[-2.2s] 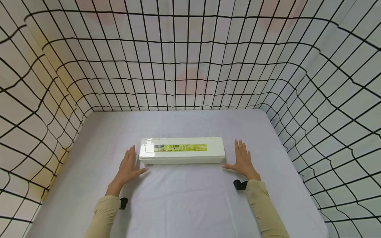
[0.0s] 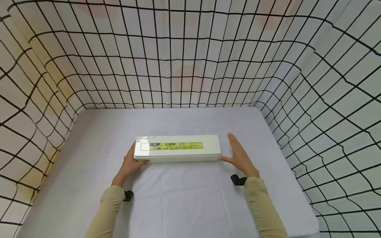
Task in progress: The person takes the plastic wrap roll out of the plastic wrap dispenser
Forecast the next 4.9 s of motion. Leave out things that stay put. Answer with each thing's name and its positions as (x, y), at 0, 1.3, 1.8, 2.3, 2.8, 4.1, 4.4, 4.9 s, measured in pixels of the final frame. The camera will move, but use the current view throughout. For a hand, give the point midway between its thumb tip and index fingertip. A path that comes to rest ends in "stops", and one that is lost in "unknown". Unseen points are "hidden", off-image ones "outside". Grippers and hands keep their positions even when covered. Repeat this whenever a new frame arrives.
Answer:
right hand: (226, 146) (218, 142) (214, 141) (207, 141) (200, 141) (188, 140) unknown

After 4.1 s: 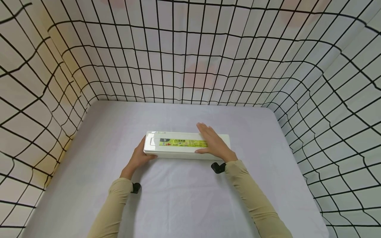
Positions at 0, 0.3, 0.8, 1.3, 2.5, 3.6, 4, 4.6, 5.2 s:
white dispenser lid with yellow-green label: (188, 143) (188, 143) (188, 143) (188, 143) (187, 143) (188, 140) (191, 138) (197, 135) (205, 133)

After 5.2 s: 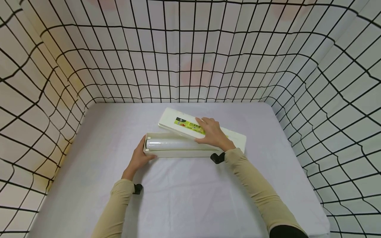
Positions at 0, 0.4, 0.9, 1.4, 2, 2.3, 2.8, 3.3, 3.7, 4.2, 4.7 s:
white dispenser lid with yellow-green label: (202, 130) (209, 128) (214, 129) (221, 129) (227, 130) (230, 130) (234, 131) (237, 131) (243, 131) (248, 132) (255, 133)
right hand: (198, 129) (204, 126) (209, 127) (216, 127) (222, 127) (224, 128) (228, 128) (232, 128) (237, 128) (243, 127) (249, 128)

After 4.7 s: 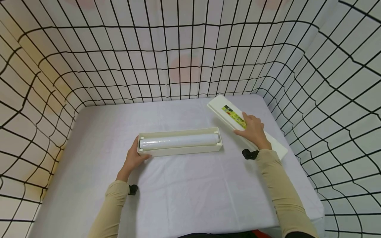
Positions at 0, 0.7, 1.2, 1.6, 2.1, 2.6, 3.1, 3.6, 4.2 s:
white dispenser lid with yellow-green label: (246, 126) (253, 128) (258, 130) (262, 132) (265, 134) (270, 135) (271, 137) (274, 139) (280, 143)
right hand: (241, 121) (247, 123) (252, 124) (256, 125) (259, 127) (264, 128) (266, 130) (269, 132) (275, 135)

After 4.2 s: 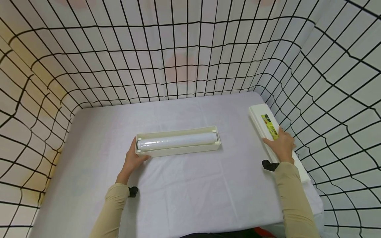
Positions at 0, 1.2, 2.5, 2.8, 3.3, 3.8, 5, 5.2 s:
white dispenser lid with yellow-green label: (278, 140) (282, 147) (282, 150) stops
right hand: (273, 132) (278, 138) (279, 138) (280, 135) (276, 131) (272, 129) (254, 125) (252, 125)

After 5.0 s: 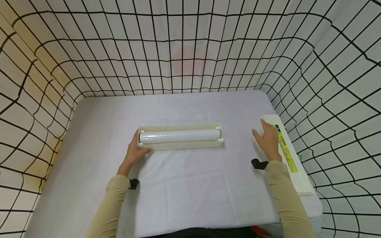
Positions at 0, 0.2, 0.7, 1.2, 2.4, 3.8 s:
right hand: (259, 124) (257, 124) (255, 124) (253, 124) (246, 123) (229, 123)

